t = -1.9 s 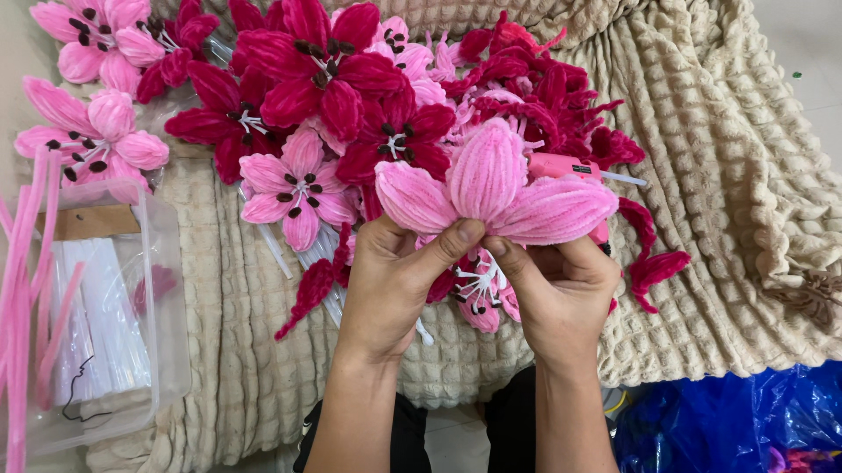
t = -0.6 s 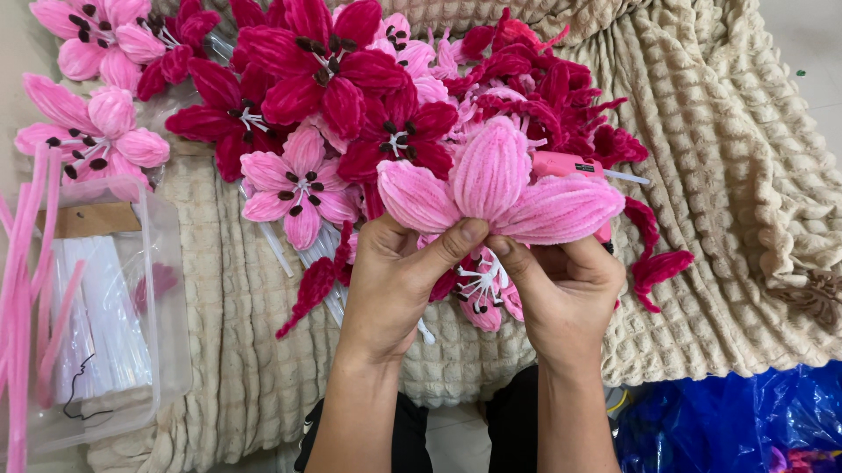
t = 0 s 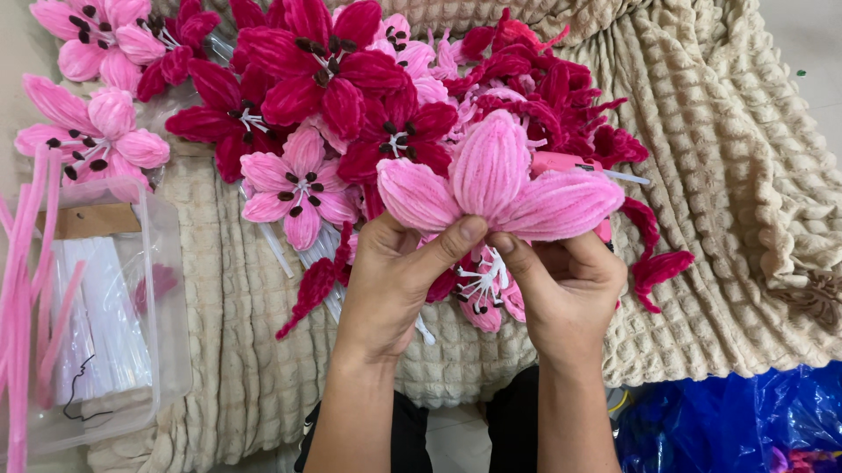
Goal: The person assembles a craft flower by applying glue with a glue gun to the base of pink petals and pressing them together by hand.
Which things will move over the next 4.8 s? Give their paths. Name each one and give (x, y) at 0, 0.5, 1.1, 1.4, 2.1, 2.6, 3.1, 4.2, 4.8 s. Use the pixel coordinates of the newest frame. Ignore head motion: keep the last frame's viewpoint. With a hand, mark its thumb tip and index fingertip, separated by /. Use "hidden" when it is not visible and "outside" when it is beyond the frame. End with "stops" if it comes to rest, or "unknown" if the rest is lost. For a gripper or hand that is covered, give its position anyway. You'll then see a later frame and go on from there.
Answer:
pink three-petal flower piece: (492, 185) (481, 201) (480, 227) (480, 232) (471, 235) (479, 221) (497, 196) (504, 222) (497, 233)
left hand: (478, 229)/(471, 213) (456, 213)/(447, 189) (459, 229)/(463, 218) (455, 224)/(470, 230) (438, 207)/(442, 253) (384, 195)/(452, 216) (493, 255)/(485, 231) (495, 279)/(487, 245) (486, 267)/(481, 248)
right hand: (497, 242)/(514, 223) (484, 243)/(488, 193) (477, 255)/(477, 236) (478, 263)/(477, 240) (471, 262)/(467, 245) (486, 249)/(487, 224) (509, 240)/(504, 213) (530, 252)/(533, 214) (498, 254)/(513, 232)

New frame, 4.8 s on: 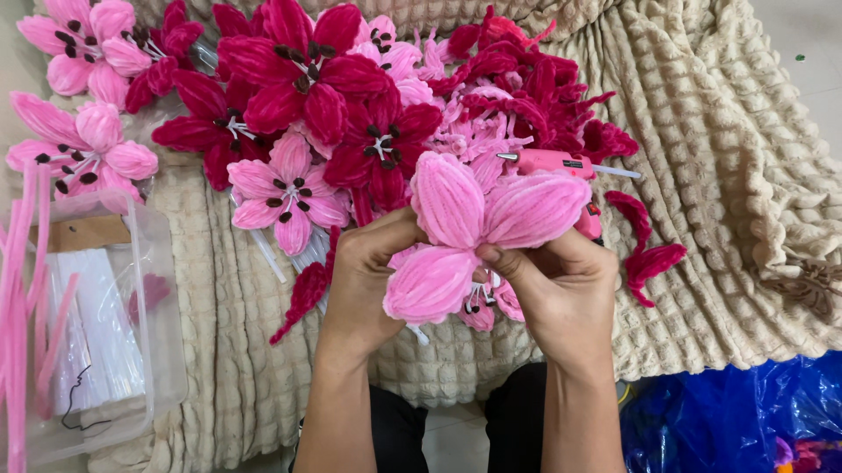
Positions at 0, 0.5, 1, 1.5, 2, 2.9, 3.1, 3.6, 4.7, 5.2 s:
pink three-petal flower piece: (476, 233) (492, 197) (502, 181) (493, 182) (487, 186) (464, 178) (461, 175) (451, 178) (377, 166) (375, 167)
left hand: (466, 267)/(460, 249) (482, 254)/(471, 215) (499, 243)/(486, 224) (455, 245)/(470, 244) (472, 242)/(481, 262) (488, 233)/(500, 226) (453, 198)/(477, 228) (456, 207)/(458, 203) (382, 183)/(350, 165) (364, 196)/(291, 161)
right hand: (480, 253)/(493, 231) (492, 228)/(509, 205) (504, 205)/(527, 181) (491, 209)/(514, 181) (494, 212)/(512, 182) (475, 229)/(480, 180) (463, 230)/(472, 196) (472, 228)/(477, 216) (396, 289)/(405, 261) (465, 251)/(456, 233)

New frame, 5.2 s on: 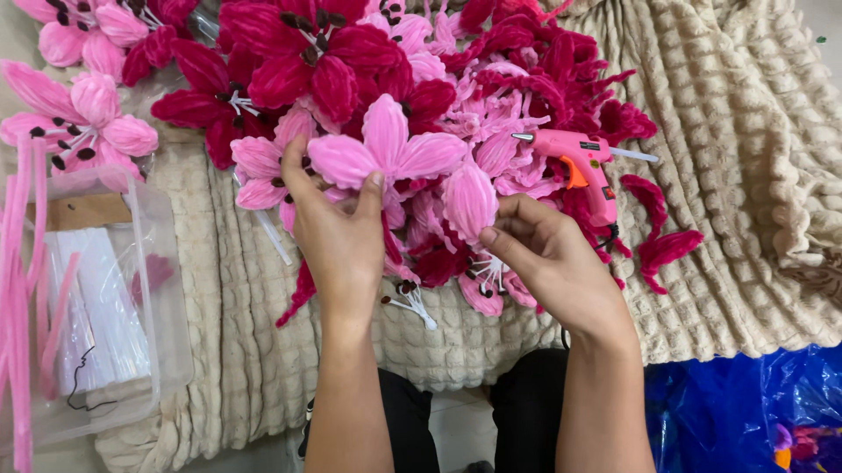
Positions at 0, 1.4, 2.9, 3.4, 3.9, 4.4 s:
pink three-petal flower piece: (387, 147) (405, 155) stops
pink pipe-cleaner petal: (470, 200) (435, 206) (495, 166) (513, 157) (504, 168) (514, 177)
pink pipe-cleaner petal: hidden hidden (384, 253) (375, 236) (428, 200) (466, 141)
left hand: (375, 178)/(299, 139) (427, 231)/(423, 207) (382, 218)/(391, 210) (372, 247)/(372, 218) (436, 209)/(430, 168) (478, 186)/(486, 161)
right hand: (481, 237)/(472, 218) (453, 239)/(454, 235) (495, 211)/(496, 195) (511, 204)/(513, 189) (492, 206)/(488, 195) (478, 204)/(508, 201)

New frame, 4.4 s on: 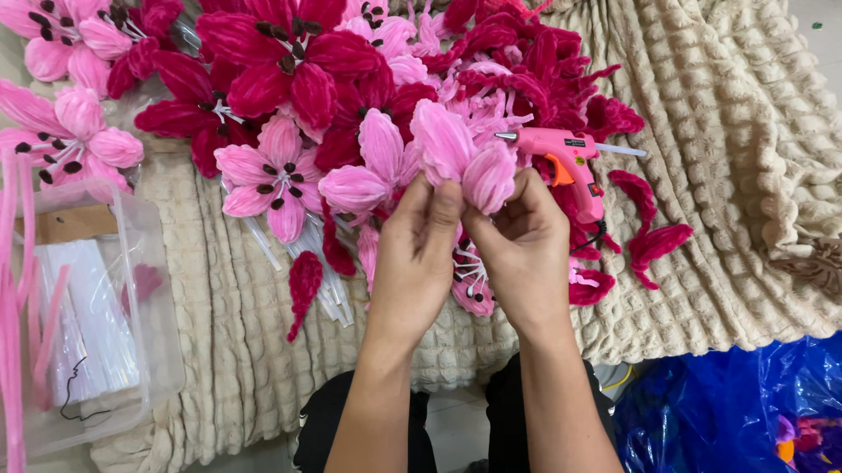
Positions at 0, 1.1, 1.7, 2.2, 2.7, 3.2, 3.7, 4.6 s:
pink glue gun: (567, 154) (567, 154) (567, 153) (616, 138) (576, 208) (569, 214) (550, 220) (552, 230)
pink pipe-cleaner petal: (489, 177) (468, 211) (468, 211) (468, 211) (468, 211) (468, 211) hidden hidden
pink pipe-cleaner petal: (441, 142) (375, 157) (411, 160) (394, 148) (386, 152) (386, 152) (379, 149) (378, 150)
left hand: (453, 187)/(464, 162) (380, 199)/(365, 180) (416, 206)/(400, 187) (399, 198)/(383, 176) (392, 200)/(394, 182) (392, 200)/(395, 188) (384, 200)/(389, 178) (381, 201)/(387, 181)
right hand: (459, 204)/(487, 201) (485, 221)/(485, 229) (581, 178)/(586, 173) (622, 172)/(604, 147) (564, 231)/(542, 221) (558, 240)/(542, 222) (538, 245)/(530, 221) (539, 251)/(543, 223)

